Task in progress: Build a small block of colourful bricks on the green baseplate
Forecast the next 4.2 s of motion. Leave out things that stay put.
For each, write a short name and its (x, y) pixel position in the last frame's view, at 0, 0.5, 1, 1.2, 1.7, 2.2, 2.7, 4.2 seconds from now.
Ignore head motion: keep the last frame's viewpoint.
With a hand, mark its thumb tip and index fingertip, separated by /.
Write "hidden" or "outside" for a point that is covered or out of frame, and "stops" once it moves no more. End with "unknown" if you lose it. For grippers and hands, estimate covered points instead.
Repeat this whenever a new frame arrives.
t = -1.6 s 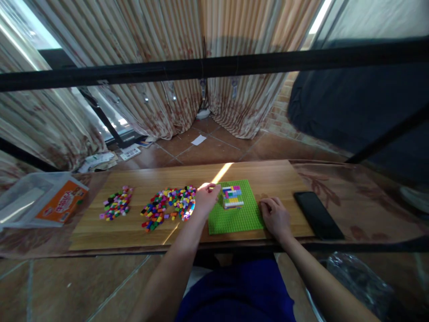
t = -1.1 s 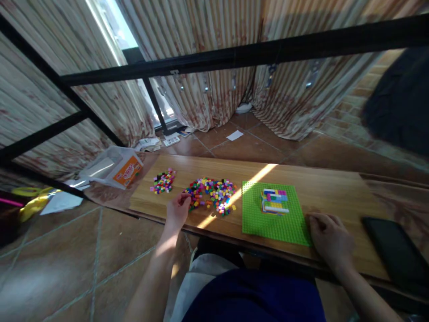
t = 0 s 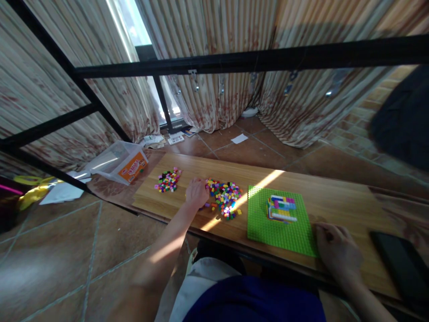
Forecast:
magenta brick: hidden (218, 185) (257, 198) (271, 200) (277, 201) stops
left hand: (207, 188)/(208, 185) (219, 185)/(220, 189) (258, 198)/(258, 198) (270, 201)/(270, 200) (277, 204)/(274, 203) (275, 208)/(274, 204) (274, 202)/(274, 202) (274, 198)/(275, 196)

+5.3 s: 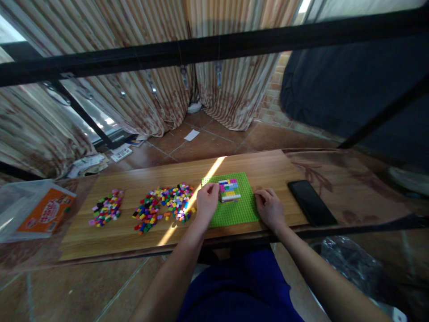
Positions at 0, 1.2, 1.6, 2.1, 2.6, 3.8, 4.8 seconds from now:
left hand: (219, 185)/(220, 188) (211, 186)/(214, 192) (193, 229)/(195, 227) (157, 236)/(158, 230) (145, 236)/(141, 227) (146, 232)/(144, 227) (147, 232)/(144, 226)
right hand: (257, 195)/(254, 196) (257, 196)/(254, 196) (257, 197)/(255, 196) (209, 211)/(204, 210) (189, 206)/(185, 211) (231, 188)/(228, 190) (230, 187)/(231, 185)

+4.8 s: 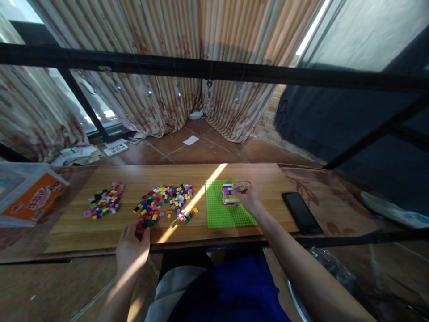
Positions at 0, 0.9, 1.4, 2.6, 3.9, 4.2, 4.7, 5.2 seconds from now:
yellow brick: (195, 210) (193, 215) (197, 209) (240, 192) (237, 192) (236, 190) (233, 189) hidden
right hand: (233, 190)/(234, 189) (191, 221)/(187, 218) (198, 212)/(196, 210) (242, 193)/(239, 194) (237, 192)/(242, 191) (235, 191)/(238, 188) (234, 190)/(232, 183) (237, 188)/(239, 182)

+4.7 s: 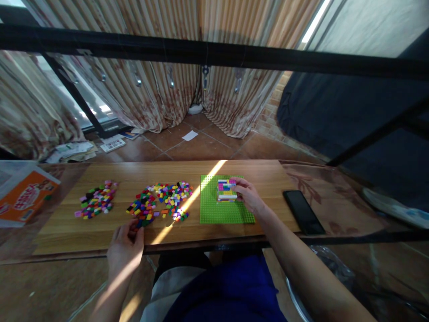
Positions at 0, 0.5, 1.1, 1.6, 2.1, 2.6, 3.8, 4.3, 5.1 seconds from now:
small pale pink brick: hidden hidden hidden hidden (185, 206) (236, 199) (232, 187) (233, 187) hidden
right hand: (233, 188)/(231, 181) (236, 187)/(237, 180) (185, 220)/(187, 209) (190, 211)/(188, 207) (186, 210)/(185, 207) (237, 198)/(237, 198) (231, 185)/(236, 188) (230, 187)/(236, 189) (201, 220)/(199, 220)

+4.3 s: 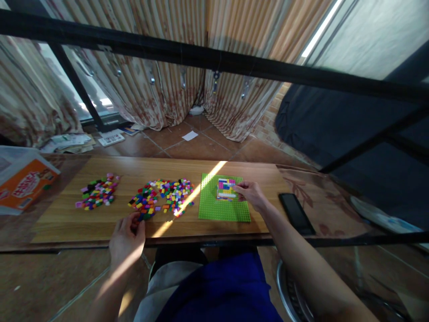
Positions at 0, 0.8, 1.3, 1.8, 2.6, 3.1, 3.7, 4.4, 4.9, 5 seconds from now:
lime green brick: hidden hidden hidden hidden hidden (185, 213) (192, 223) (240, 194) (235, 192) (236, 193)
left hand: (142, 221)/(139, 215) (142, 224)/(141, 217) (142, 224)/(142, 217) (141, 224)/(140, 217) (173, 216)/(171, 206) (173, 230)/(172, 216) (193, 225)/(193, 230) (186, 229)/(184, 234) stops
right hand: (230, 186)/(236, 189) (202, 216)/(199, 216) (184, 209)/(181, 207) (182, 206)/(181, 208) (194, 210)/(192, 211) (187, 217)/(182, 214) (192, 227)/(187, 226) (241, 198)/(237, 194) (237, 195)/(234, 191) (237, 195)/(234, 192)

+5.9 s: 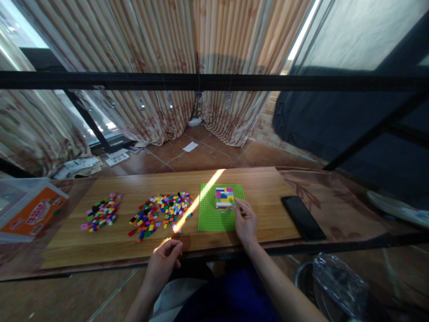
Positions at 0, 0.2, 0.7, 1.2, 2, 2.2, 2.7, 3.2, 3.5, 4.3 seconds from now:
left hand: (184, 244)/(183, 248) (184, 245)/(183, 249) (183, 245)/(183, 250) (183, 245)/(183, 251) (183, 246)/(183, 249) (183, 245)/(183, 249) (184, 246)/(184, 249) (184, 246)/(183, 250) (184, 245)/(183, 250) (201, 231)/(202, 228)

